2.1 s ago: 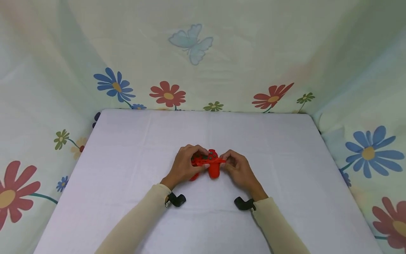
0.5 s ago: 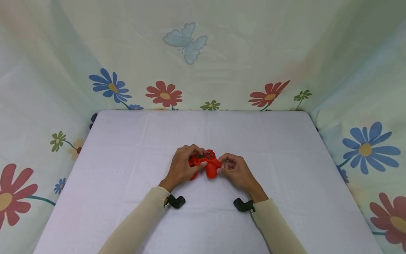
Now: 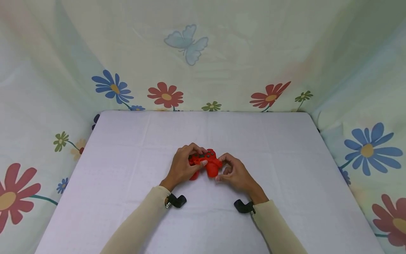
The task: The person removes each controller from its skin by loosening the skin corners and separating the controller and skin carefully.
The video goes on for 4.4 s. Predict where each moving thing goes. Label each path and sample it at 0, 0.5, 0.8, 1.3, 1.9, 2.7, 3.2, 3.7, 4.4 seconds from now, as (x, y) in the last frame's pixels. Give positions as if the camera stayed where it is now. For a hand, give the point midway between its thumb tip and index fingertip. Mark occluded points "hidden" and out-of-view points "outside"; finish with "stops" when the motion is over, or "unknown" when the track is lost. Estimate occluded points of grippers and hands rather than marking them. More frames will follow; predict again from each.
left hand: (213, 158) (213, 158) (213, 157) (212, 156) (212, 155) (215, 155) (216, 158) (211, 163) (207, 174)
right hand: (225, 170) (224, 169) (224, 170) (224, 169) (225, 167) (229, 168) (226, 170) (233, 165) (235, 164)

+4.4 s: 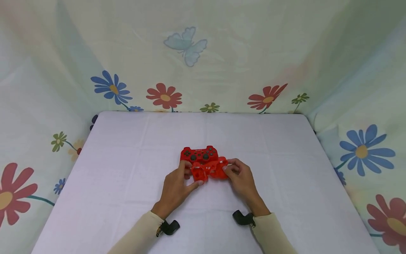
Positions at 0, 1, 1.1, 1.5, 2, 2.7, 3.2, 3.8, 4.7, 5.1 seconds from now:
red silicone controller skin: (209, 170) (209, 167) (208, 166) (204, 163) (203, 164) (209, 167) (186, 154) (143, 151) (143, 156) (143, 155)
left hand: (206, 174) (203, 169) (201, 168) (194, 165) (196, 165) (199, 167) (174, 155) (136, 150) (134, 151) (159, 147)
right hand: (233, 165) (238, 161) (238, 162) (236, 163) (232, 164) (239, 162) (217, 152) (170, 151) (169, 158) (185, 152)

